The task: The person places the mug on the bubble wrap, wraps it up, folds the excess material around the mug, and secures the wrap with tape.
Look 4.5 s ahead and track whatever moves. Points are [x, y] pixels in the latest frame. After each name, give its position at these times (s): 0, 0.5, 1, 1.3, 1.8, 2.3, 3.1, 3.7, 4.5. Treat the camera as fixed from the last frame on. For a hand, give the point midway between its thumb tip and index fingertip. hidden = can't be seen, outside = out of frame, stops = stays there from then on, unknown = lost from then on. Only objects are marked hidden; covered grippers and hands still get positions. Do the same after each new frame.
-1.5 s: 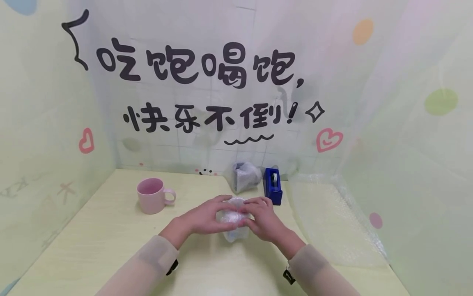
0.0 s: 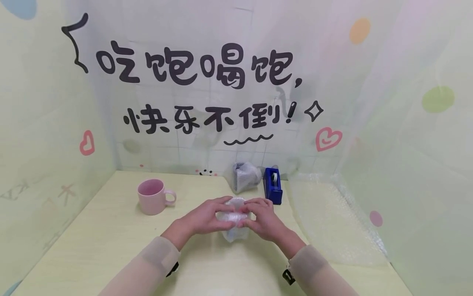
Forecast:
right hand: [232, 218] [260, 186] [271, 185] [273, 185] [270, 183] [270, 183] [268, 192] [274, 202] [261, 198]

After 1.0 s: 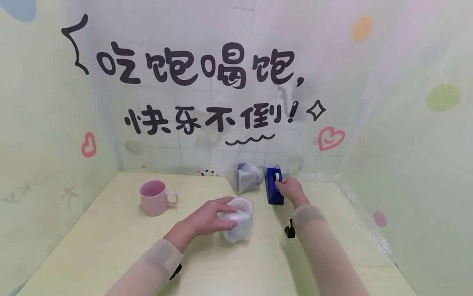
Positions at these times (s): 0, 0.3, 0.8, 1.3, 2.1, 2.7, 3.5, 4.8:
right hand: [274, 186] [275, 186] [272, 183] [272, 183] [270, 193] [277, 202] [263, 198] [265, 231]

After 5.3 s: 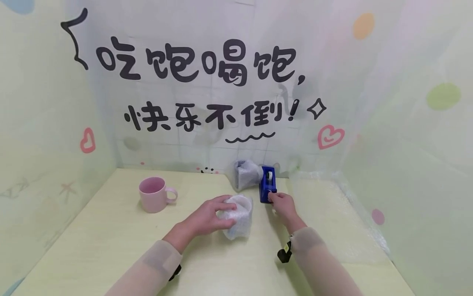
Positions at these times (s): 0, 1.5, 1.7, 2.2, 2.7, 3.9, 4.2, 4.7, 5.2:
strip of clear tape: [270, 190] [260, 193] [250, 196] [239, 199] [238, 199] [237, 203] stops
right hand: [263, 195] [254, 196] [246, 199] [236, 192] [235, 190] [234, 193] [232, 194] [231, 196] [232, 198]

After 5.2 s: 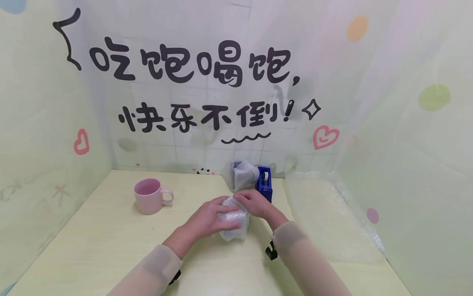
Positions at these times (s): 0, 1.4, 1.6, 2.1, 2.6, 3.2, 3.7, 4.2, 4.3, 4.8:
bubble-wrapped mug: [234, 219] [229, 214] [228, 215] [226, 210] [215, 188] [216, 177] stops
left hand: [231, 216] [213, 194] [210, 202] [209, 208] [199, 186] [204, 181] [202, 182] [203, 198] [202, 203] [194, 213]
right hand: [228, 199] [230, 228] [235, 225] [234, 211] [221, 190] [219, 185] [225, 184] [271, 196] [283, 203] [302, 221]

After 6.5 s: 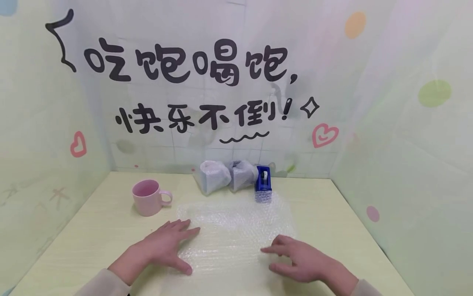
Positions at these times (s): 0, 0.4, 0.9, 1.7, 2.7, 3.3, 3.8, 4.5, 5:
pink mug: [147, 198] [147, 198] [147, 198] [147, 198] [147, 198] [165, 176] [229, 198] [237, 218] [239, 218]
left hand: [189, 249] [187, 249] [186, 249] [170, 198] [141, 195] [161, 175] [222, 196] [230, 215] [233, 216]
right hand: [258, 256] [257, 241] stops

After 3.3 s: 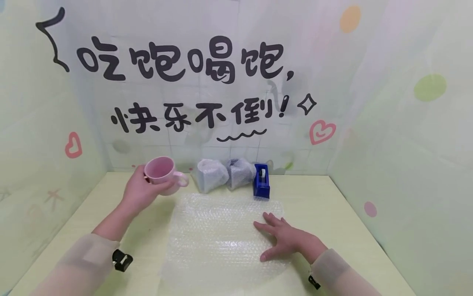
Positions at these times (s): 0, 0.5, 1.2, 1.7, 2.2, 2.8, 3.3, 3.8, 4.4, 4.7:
pink mug: [161, 176] [226, 197] [235, 216] stops
left hand: [158, 175] [220, 195] [228, 214] [230, 214] [230, 216] [230, 216] [229, 216] [230, 216] [221, 213] [180, 193]

